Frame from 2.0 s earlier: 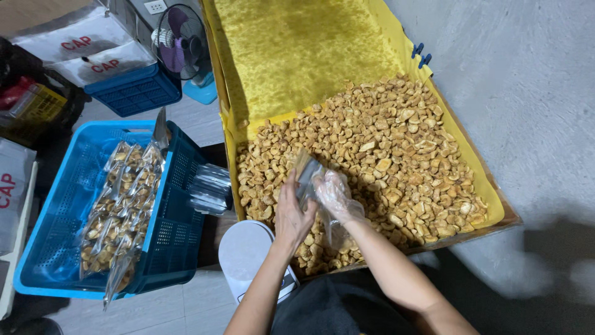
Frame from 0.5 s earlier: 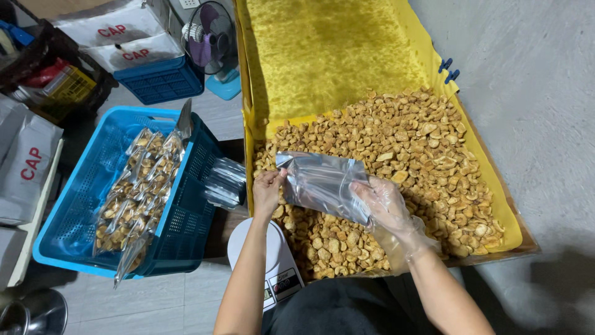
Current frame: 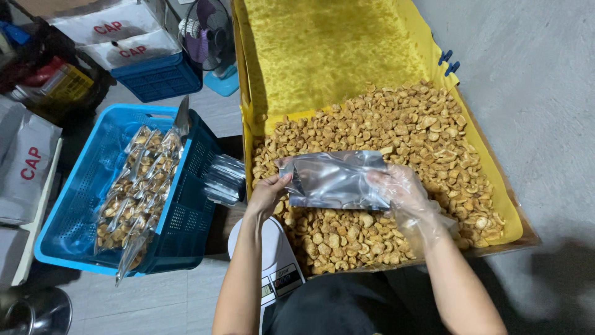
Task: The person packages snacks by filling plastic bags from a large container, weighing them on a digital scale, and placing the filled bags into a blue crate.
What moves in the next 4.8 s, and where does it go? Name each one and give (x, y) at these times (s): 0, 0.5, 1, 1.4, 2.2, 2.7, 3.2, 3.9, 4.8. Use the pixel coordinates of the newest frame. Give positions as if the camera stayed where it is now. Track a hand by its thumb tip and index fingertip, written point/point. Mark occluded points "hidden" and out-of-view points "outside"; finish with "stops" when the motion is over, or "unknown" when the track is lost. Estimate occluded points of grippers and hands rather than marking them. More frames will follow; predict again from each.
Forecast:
clear and silver plastic pouch: (333, 180) (337, 173) (301, 154) (287, 177) (298, 173) (336, 178) (338, 173) (309, 182) (314, 177)
left hand: (285, 175)/(291, 176) (302, 165)/(300, 158) (285, 168)/(295, 139) (273, 190)/(279, 161) (286, 187)/(293, 155) (336, 176)/(331, 153) (340, 171)/(328, 145) (301, 190)/(301, 162) (300, 187)/(303, 150)
right hand: (368, 180)/(363, 175) (338, 167)/(331, 160) (349, 125)/(348, 115) (318, 156)/(329, 122) (349, 196)/(344, 186) (352, 129)/(349, 119) (339, 148)/(332, 153) (340, 197)/(337, 180) (361, 201)/(351, 178)

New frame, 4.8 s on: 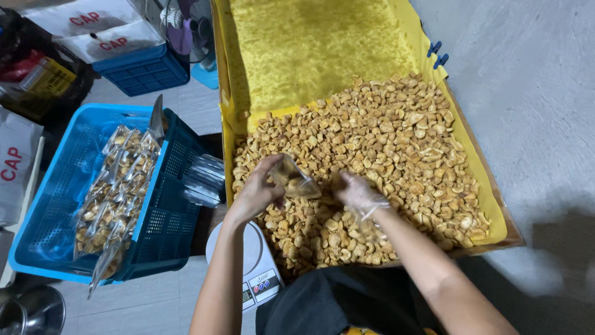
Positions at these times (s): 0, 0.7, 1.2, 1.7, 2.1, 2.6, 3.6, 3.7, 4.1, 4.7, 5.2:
clear and silver plastic pouch: (295, 180) (323, 166) (326, 170) (293, 184) (296, 178) (316, 176) (304, 183) (304, 180) (304, 178) (318, 182) (313, 182)
handful of golden snack pieces: (338, 183) (332, 144) hidden hidden hidden hidden hidden hidden hidden hidden hidden
left hand: (280, 191)/(282, 152) (323, 164)/(316, 135) (313, 167)/(321, 142) (285, 182)/(287, 161) (280, 183)/(286, 154) (305, 174)/(305, 144) (291, 182)/(302, 157) (288, 184)/(295, 158) (292, 188)/(300, 157) (307, 178)/(312, 152) (298, 182)/(308, 156)
right hand: (346, 200)/(336, 177) (336, 117)/(329, 100) (355, 131)/(334, 110) (355, 188)/(382, 161) (352, 204)/(356, 180) (347, 122)/(340, 106) (347, 193)/(342, 181) (345, 206)/(339, 185) (349, 200)/(350, 195) (317, 172)/(300, 152) (337, 220)/(335, 209)

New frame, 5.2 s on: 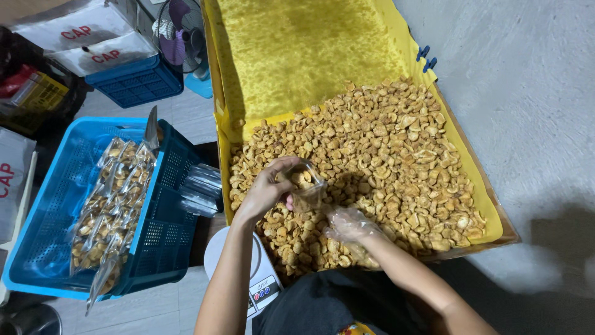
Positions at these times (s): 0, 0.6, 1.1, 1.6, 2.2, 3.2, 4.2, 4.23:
clear and silver plastic pouch: (305, 186) (310, 189) (292, 199) (221, 243) (204, 252) (213, 205) (264, 278) (263, 279)
left hand: (290, 187)/(300, 160) (295, 185)/(302, 160) (278, 199)/(289, 177) (202, 253)/(203, 225) (173, 254)/(181, 252) (179, 187)/(174, 192) (239, 232)/(233, 218) (238, 233)/(232, 217)
right hand: (331, 224)/(329, 213) (336, 162)/(318, 145) (324, 170)/(318, 158) (307, 205)/(305, 192) (295, 219)/(293, 208) (269, 234)/(263, 233) (252, 222)/(250, 222) (253, 218)/(250, 220)

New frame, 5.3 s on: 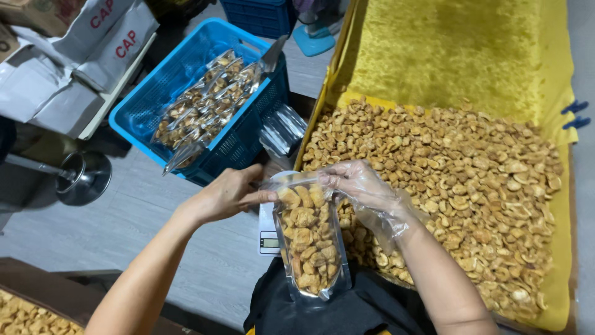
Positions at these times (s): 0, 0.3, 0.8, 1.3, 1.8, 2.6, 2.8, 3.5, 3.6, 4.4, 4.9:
clear and silver plastic pouch: (309, 235) (275, 217) (191, 75) (241, 75) (247, 79) stops
clear and silver plastic pouch: hidden hidden hidden hidden hidden hidden hidden (270, 153) (269, 152) (350, 163) (390, 173)
left hand: (275, 195)/(267, 185) (243, 188)/(258, 180) (180, 88)/(181, 59) (240, 91)/(239, 72) (256, 106)/(238, 76) (254, 90)/(249, 75) (255, 96)/(249, 77) (269, 155)/(270, 155) (268, 154)/(270, 154) (367, 186)/(356, 186) (380, 188)/(387, 187)
right hand: (320, 181)/(314, 176) (277, 170)/(268, 169) (205, 57)/(189, 48) (251, 68)/(245, 65) (281, 74)/(271, 63) (313, 116)/(315, 107) (313, 116)/(315, 110) (315, 135)/(320, 128) (321, 140)/(325, 132) (373, 180)/(365, 180) (393, 188)/(389, 190)

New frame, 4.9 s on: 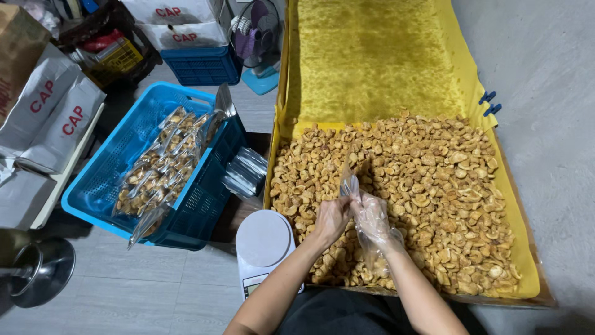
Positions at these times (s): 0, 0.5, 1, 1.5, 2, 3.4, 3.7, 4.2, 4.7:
clear and silver plastic pouch: (350, 186) (337, 187) (354, 191) (353, 201) (354, 197) (372, 185) (350, 178) (352, 162) (357, 167)
left hand: (344, 202)/(350, 200) (328, 214)/(337, 186) (335, 195)/(323, 164) (314, 185)/(313, 185) (323, 177)/(322, 183) (339, 191)/(369, 176) (329, 187)/(347, 162) (333, 170)/(350, 148) (340, 172)/(356, 147)
right hand: (356, 199)/(353, 202) (353, 194)/(348, 196) (359, 200)/(351, 196) (401, 216)/(397, 211) (387, 212)/(382, 221) (380, 187)/(381, 161) (401, 141)/(408, 124) (378, 170)/(383, 164) (392, 209)/(390, 211)

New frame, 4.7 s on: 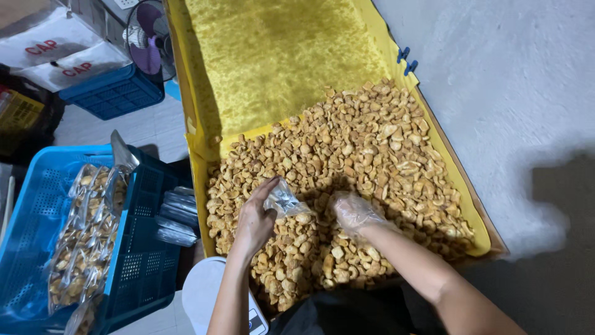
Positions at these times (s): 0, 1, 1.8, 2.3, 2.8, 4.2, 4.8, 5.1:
clear and silver plastic pouch: (285, 200) (318, 206) (272, 220) (275, 218) (303, 206) (255, 243) (269, 229) (295, 219)
handful of golden snack pieces: hidden hidden hidden (332, 222) (309, 187) hidden hidden hidden
handful of golden snack pieces: hidden hidden hidden hidden hidden hidden (326, 213) (305, 187)
left hand: (269, 212)/(278, 180) (319, 213)/(306, 176) (261, 234)/(261, 198) (264, 234)/(263, 195) (304, 213)/(294, 183) (239, 254)/(246, 223) (253, 237)/(258, 203) (283, 219)/(282, 185)
right hand: (342, 216)/(341, 218) (319, 183)/(308, 167) (335, 234)/(344, 205) (328, 233)/(330, 220) (321, 165)/(310, 145) (328, 232)/(316, 206) (326, 215)/(323, 211) (307, 175)/(302, 163)

